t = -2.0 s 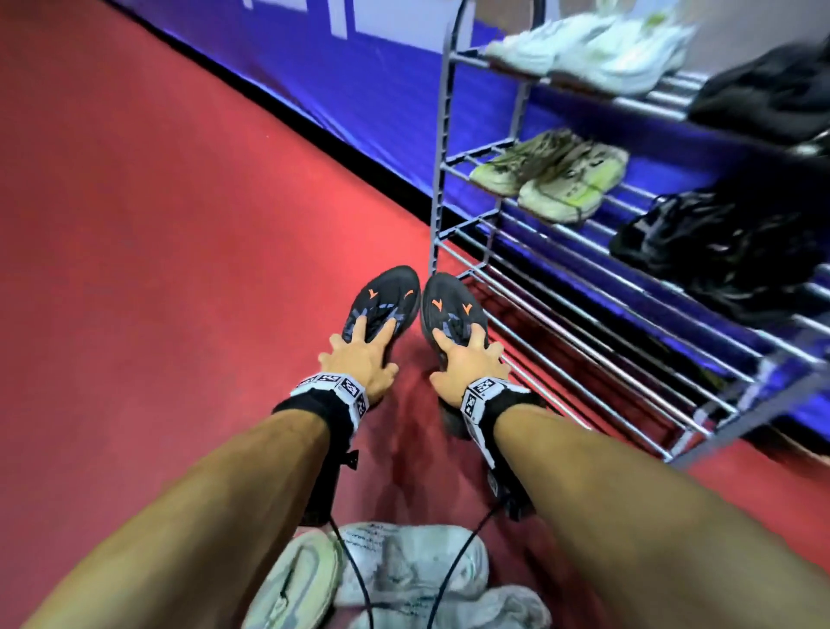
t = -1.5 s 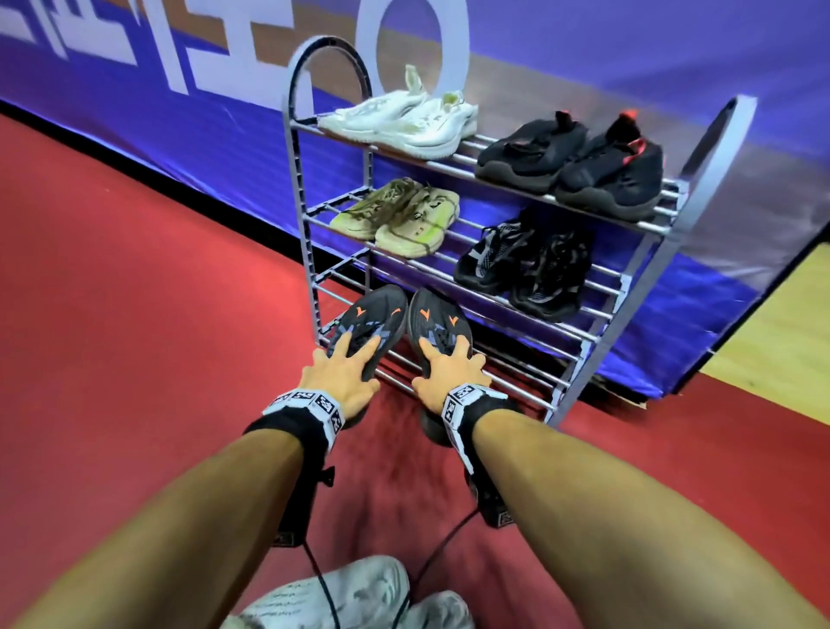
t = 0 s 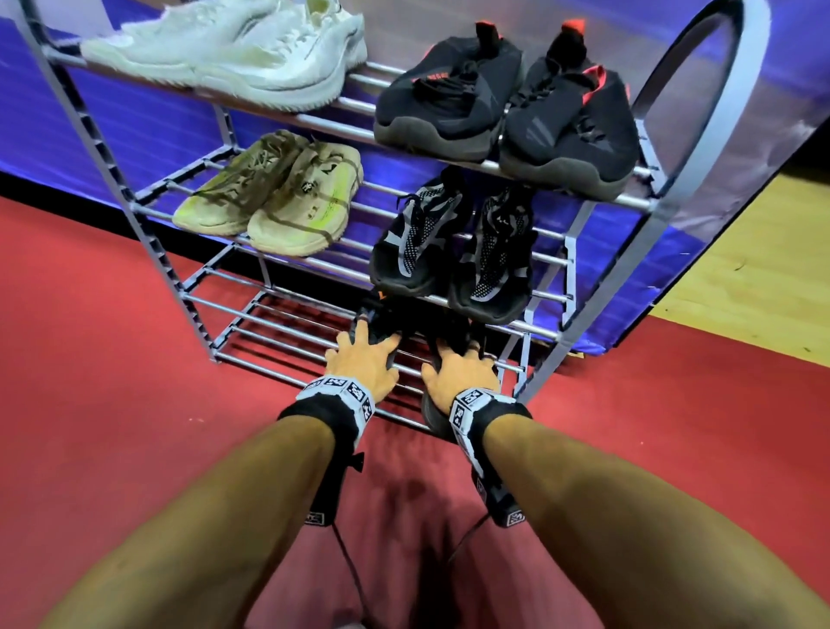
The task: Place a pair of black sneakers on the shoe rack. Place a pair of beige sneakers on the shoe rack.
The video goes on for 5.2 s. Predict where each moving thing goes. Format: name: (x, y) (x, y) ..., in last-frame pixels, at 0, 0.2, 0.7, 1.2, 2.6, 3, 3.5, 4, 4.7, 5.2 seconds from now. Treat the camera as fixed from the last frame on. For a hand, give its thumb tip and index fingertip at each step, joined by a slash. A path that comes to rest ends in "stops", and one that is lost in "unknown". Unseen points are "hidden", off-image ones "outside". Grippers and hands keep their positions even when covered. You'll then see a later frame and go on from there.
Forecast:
black sneaker with orange marks: (376, 324) (374, 328) (379, 317) (384, 314) (401, 321) (403, 320) (401, 328) (401, 328) hidden hidden
left hand: (394, 369)/(397, 331) (388, 392)/(398, 336) (392, 356)/(393, 317) (397, 352)/(402, 323) (414, 345)/(413, 326) (422, 346)/(419, 324) (329, 370)/(323, 333) (122, 535)/(101, 478) outside outside
right hand: (426, 364)/(440, 338) (426, 367)/(440, 338) (428, 365)/(436, 341) (434, 342)/(453, 327) (416, 390)/(443, 331) (414, 386)/(442, 332) (360, 391)/(378, 328) (181, 527)/(177, 437) outside outside

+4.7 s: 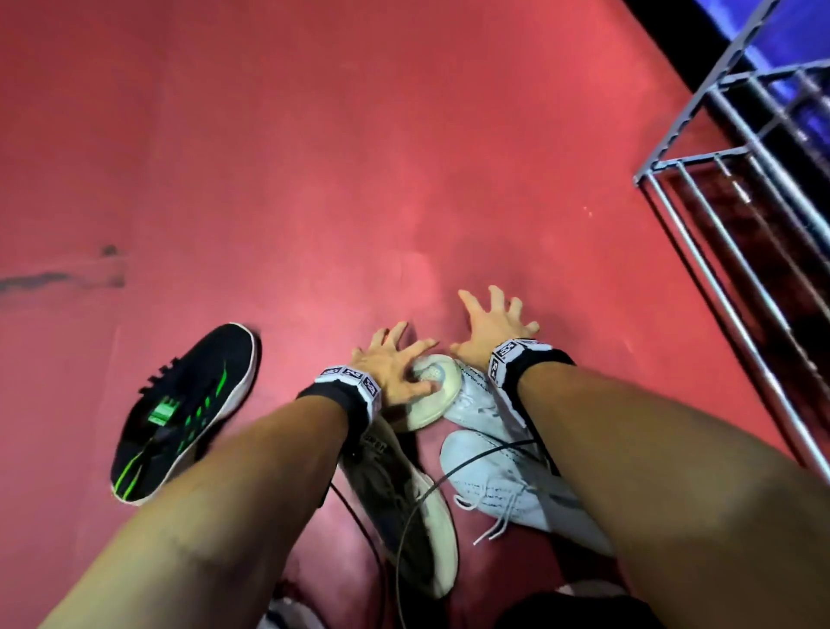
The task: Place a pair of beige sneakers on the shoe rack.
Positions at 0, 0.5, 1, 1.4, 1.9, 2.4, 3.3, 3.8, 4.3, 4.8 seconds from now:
beige sneaker: (421, 393) (421, 385) (325, 306) (287, 299) (257, 265) (284, 199) (395, 301) (398, 306) (439, 307) (504, 317)
beige sneaker: (405, 506) (405, 506) (405, 506) (313, 398) (308, 349) (364, 291) (475, 308) (495, 302) (564, 288) (547, 276)
left hand: (436, 384)/(434, 336) (418, 423)/(435, 339) (357, 337)/(321, 262) (332, 322)/(286, 255) (306, 273)/(231, 226) (329, 215)/(253, 155) (406, 346)/(378, 278) (386, 347)/(359, 318) (401, 334)/(395, 282) (469, 344)/(480, 284)
right hand: (451, 346)/(461, 291) (457, 348)/(464, 310) (377, 355)/(388, 308) (346, 440)/(344, 359) (367, 376)/(354, 327) (406, 331)/(395, 282) (458, 315)/(489, 274) (477, 329)/(485, 270) (452, 338)/(446, 261) (503, 353)/(506, 284)

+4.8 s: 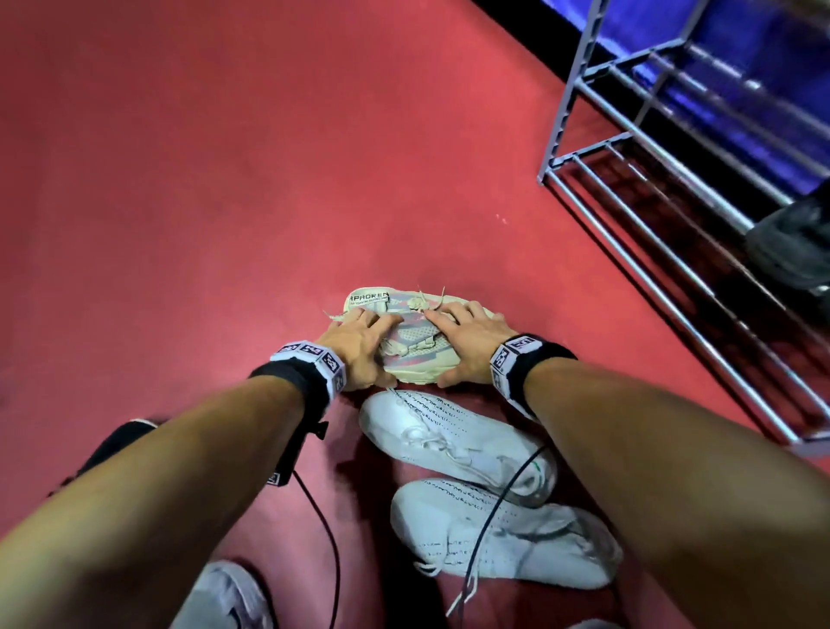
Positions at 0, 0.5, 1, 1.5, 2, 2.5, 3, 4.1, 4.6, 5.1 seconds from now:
beige sneaker: (409, 353) (417, 357) (426, 340) (439, 335) (474, 329) (508, 345) (511, 341) (498, 317) (505, 296) (504, 297)
beige sneaker: (418, 305) (427, 308) (425, 290) (424, 282) (432, 284) (423, 300) (427, 302) (420, 295) (420, 286) (421, 286)
left hand: (401, 382)/(402, 316) (417, 351)/(407, 300) (414, 327)/(401, 293) (432, 323)/(414, 281) (433, 319)/(408, 282) (420, 361)/(416, 291) (412, 333)/(427, 288) (430, 359)/(433, 293) (428, 344)/(429, 284) (434, 352)/(428, 286)
right hand: (438, 384)/(429, 310) (457, 393)/(457, 318) (485, 360)/(463, 288) (465, 349)/(453, 284) (476, 354)/(452, 291) (504, 371)/(486, 317) (472, 319)/(511, 302) (460, 375)/(479, 305) (495, 340)/(481, 297) (514, 316)/(498, 286)

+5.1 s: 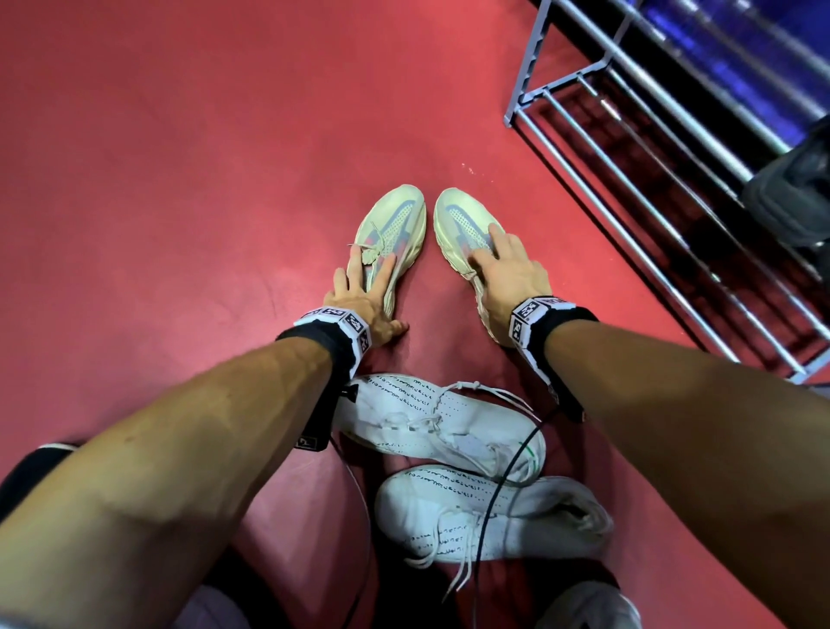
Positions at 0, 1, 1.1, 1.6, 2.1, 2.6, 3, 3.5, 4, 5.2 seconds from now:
beige sneaker: (477, 262) (478, 259) (479, 257) (478, 259) (541, 147) (721, 86) (750, 87) (735, 85) (721, 108) (732, 99)
beige sneaker: (384, 254) (384, 253) (384, 253) (386, 251) (430, 122) (643, 29) (678, 10) outside (650, 7) outside
left hand: (405, 328)/(392, 254) (405, 336)/(392, 255) (404, 336)/(393, 255) (404, 322)/(392, 253) (441, 199)/(440, 117) (621, 123)/(642, 26) (654, 101)/(663, 11) (634, 40)/outside (605, 99)/(671, 19) (651, 54)/(665, 41)
right hand: (489, 283)/(471, 250) (473, 335)/(468, 261) (476, 337)/(468, 260) (475, 323)/(472, 256) (494, 223)/(535, 130) (666, 154)/(757, 43) (700, 136)/(782, 60) (655, 91)/(755, 28) (604, 125)/(704, 55) (644, 98)/(712, 46)

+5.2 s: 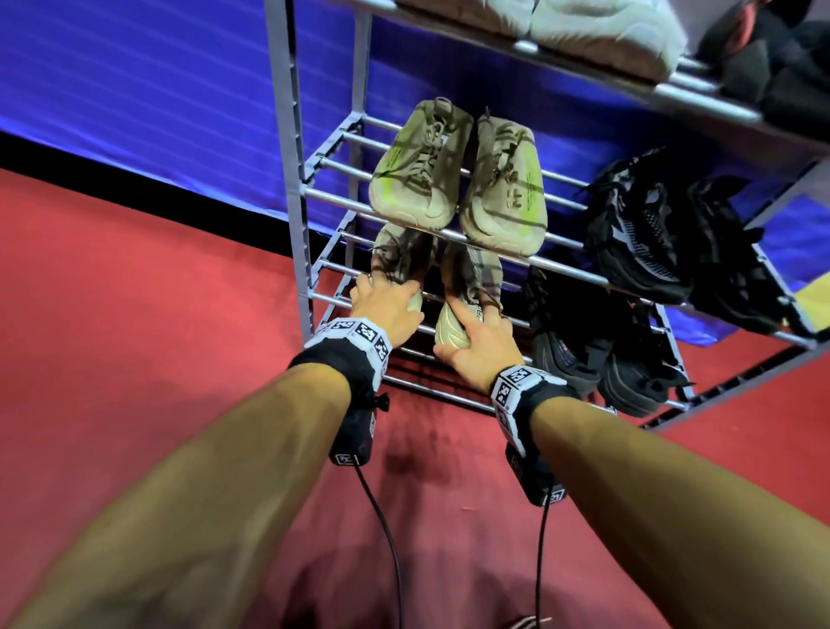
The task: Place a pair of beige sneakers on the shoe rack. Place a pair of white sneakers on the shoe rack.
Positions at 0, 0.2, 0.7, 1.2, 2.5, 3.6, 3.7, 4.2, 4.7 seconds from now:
beige sneaker: (469, 298) (469, 300) (467, 292) (463, 289) (441, 279) stops
beige sneaker: (399, 270) (399, 269) (398, 268) (400, 268) (411, 294) stops
left hand: (417, 313)/(414, 294) (414, 316)/(413, 294) (413, 314)/(410, 278) (426, 303)/(416, 279) (436, 362)/(393, 309) outside outside outside outside
right hand: (437, 346)/(449, 293) (436, 346)/(450, 294) (420, 331)/(445, 288) (428, 328)/(443, 291) (458, 371)/(447, 306) outside outside outside/(416, 620) outside

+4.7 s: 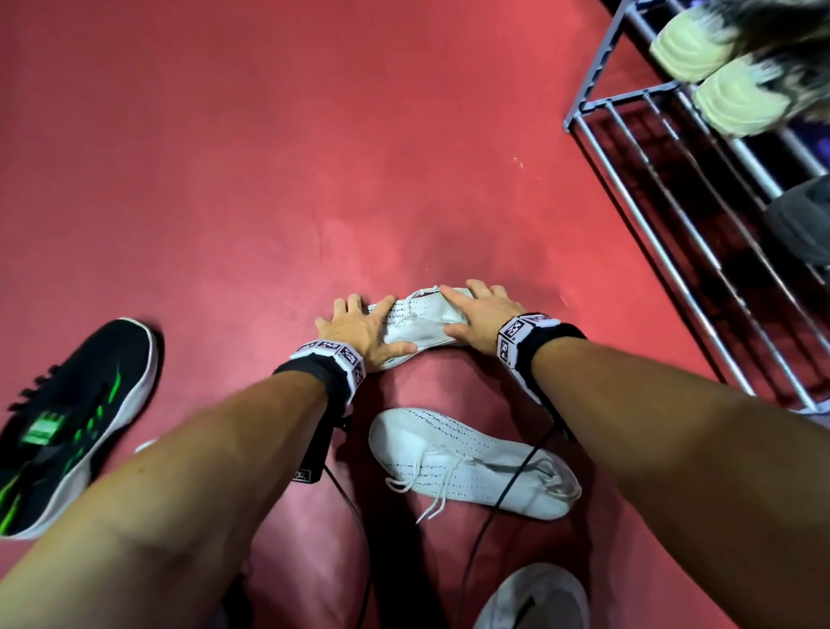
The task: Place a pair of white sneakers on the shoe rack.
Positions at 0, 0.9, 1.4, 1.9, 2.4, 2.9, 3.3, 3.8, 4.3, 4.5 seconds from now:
white knit sneaker: (418, 322) (402, 328) (400, 315) (410, 311) (409, 311) (408, 288) (417, 283) (389, 311) (384, 314) (380, 304)
white knit sneaker: (473, 463) (480, 468) (439, 395) (422, 389) (413, 383) (450, 334) (450, 332) (447, 326) (450, 323) (453, 322)
left hand: (418, 348)/(394, 296) (415, 496)/(457, 414) (387, 425)/(416, 348) (405, 381)/(403, 303) (404, 374)/(405, 306) (402, 340)/(390, 283) (422, 324)/(429, 273) (393, 332)/(376, 280) (399, 340)/(385, 273) (383, 318)/(379, 268)
right hand: (445, 326)/(442, 283) (447, 331)/(442, 287) (448, 318)/(442, 281) (445, 418)/(430, 306) (471, 405)/(431, 317) (500, 313)/(461, 248) (455, 322)/(488, 241) (419, 311)/(443, 230) (435, 324)/(443, 243) (452, 314)/(434, 251)

